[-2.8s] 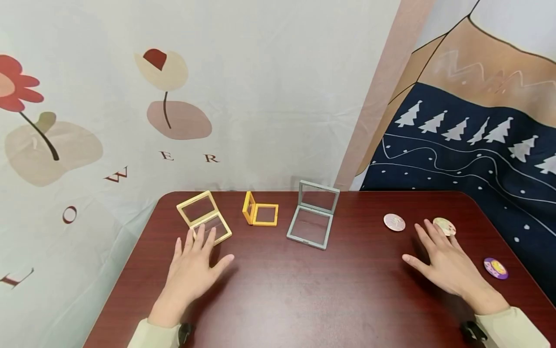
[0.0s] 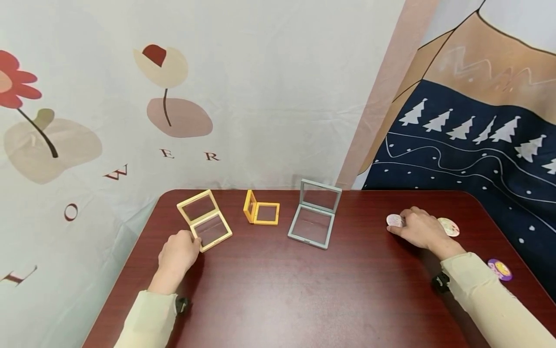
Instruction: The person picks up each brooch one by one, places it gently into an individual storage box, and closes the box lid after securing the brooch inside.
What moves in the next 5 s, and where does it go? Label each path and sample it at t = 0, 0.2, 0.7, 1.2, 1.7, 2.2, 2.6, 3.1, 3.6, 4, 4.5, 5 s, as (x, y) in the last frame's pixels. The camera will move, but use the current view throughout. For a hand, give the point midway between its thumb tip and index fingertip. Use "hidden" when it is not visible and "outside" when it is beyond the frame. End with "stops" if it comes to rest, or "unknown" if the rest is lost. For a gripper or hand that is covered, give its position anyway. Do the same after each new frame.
pale yellow hinged display box: (205, 220) (206, 221) (205, 225) (206, 230) (209, 234) (212, 238) (214, 240) (218, 244) (221, 248) (224, 251) (227, 252) (230, 255)
round pinkish-white brooch: (396, 221) (396, 222) (397, 219) (394, 216) (389, 217) (380, 219) (370, 221) (355, 224) (339, 228) (322, 230) (298, 234) (276, 242)
left hand: (188, 246) (188, 247) (189, 250) (189, 256) (191, 260) (194, 264) (197, 267) (198, 270) (201, 273) (201, 275) stops
right hand: (389, 223) (390, 224) (391, 221) (386, 219) (382, 219) (373, 222) (363, 224) (346, 227) (329, 230) (313, 233) (290, 240) (266, 247)

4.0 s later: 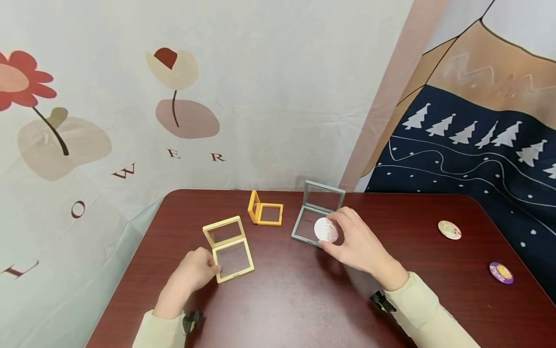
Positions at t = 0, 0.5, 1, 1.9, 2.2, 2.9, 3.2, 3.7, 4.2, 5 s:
pale yellow hinged display box: (228, 249) (231, 251) (235, 254) (238, 256) stops
round pinkish-white brooch: (326, 230) (303, 234) (280, 242) (251, 256) (243, 261) (239, 265) stops
right hand: (317, 234) (294, 239) (271, 246) (242, 257) (234, 264) (232, 270) (232, 269) (239, 240) (243, 224) (241, 233)

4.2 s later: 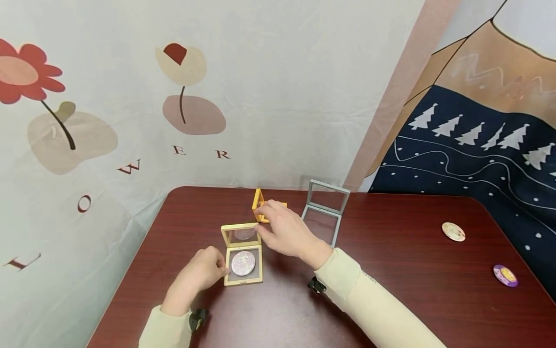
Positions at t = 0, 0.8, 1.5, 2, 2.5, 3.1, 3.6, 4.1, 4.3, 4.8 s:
right hand: (248, 222) (245, 230) (248, 246) (246, 257) (251, 272) (253, 280) (250, 279) (252, 281) (253, 279) (274, 254)

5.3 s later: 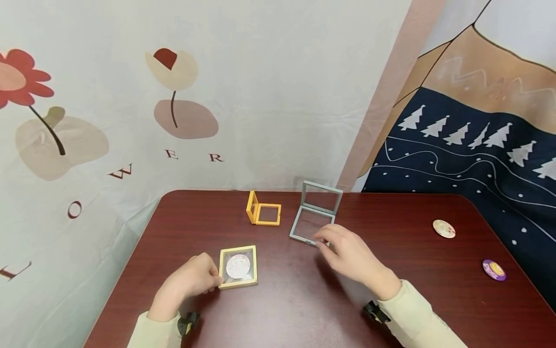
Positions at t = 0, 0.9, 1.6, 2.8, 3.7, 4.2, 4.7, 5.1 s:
left hand: (209, 287) (210, 286) (208, 287) (230, 223) (239, 218) (244, 218) stops
right hand: (309, 243) (398, 235) (458, 241) (477, 258) (488, 267) unknown

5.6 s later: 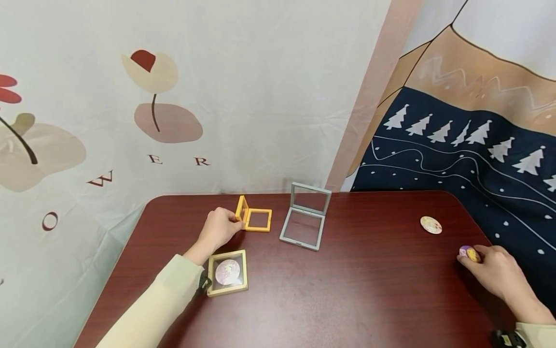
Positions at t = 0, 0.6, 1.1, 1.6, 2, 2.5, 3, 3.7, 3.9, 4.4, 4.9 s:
small orange hinged display box: (254, 216) (257, 228) (258, 233) (261, 238) (263, 241) (265, 246) (268, 249) (272, 255) (273, 257) (275, 259) (277, 261)
round purple and yellow brooch: (470, 254) (456, 245) (443, 240) (432, 237) (419, 235) (392, 232) (365, 234) (330, 243) (319, 245) (294, 257) (281, 265)
left hand: (234, 226) (233, 235) (233, 237) (237, 238) (240, 239) (244, 242) (246, 244) (250, 250) (253, 251) (256, 253) (257, 253)
right hand: (465, 254) (449, 243) (434, 240) (423, 236) (409, 234) (382, 231) (355, 235) (319, 243) (307, 245) (283, 258) (270, 267)

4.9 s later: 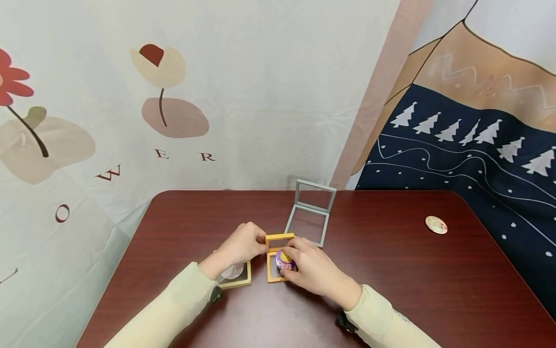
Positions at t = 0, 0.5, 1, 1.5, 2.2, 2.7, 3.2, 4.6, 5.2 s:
left hand: (261, 249) (263, 251) (263, 251) (263, 250) (263, 251) (264, 254) (264, 259) (262, 284) (262, 287)
right hand: (274, 263) (272, 269) (272, 272) (274, 270) (287, 241) (287, 248) (288, 257) (287, 281) (287, 284)

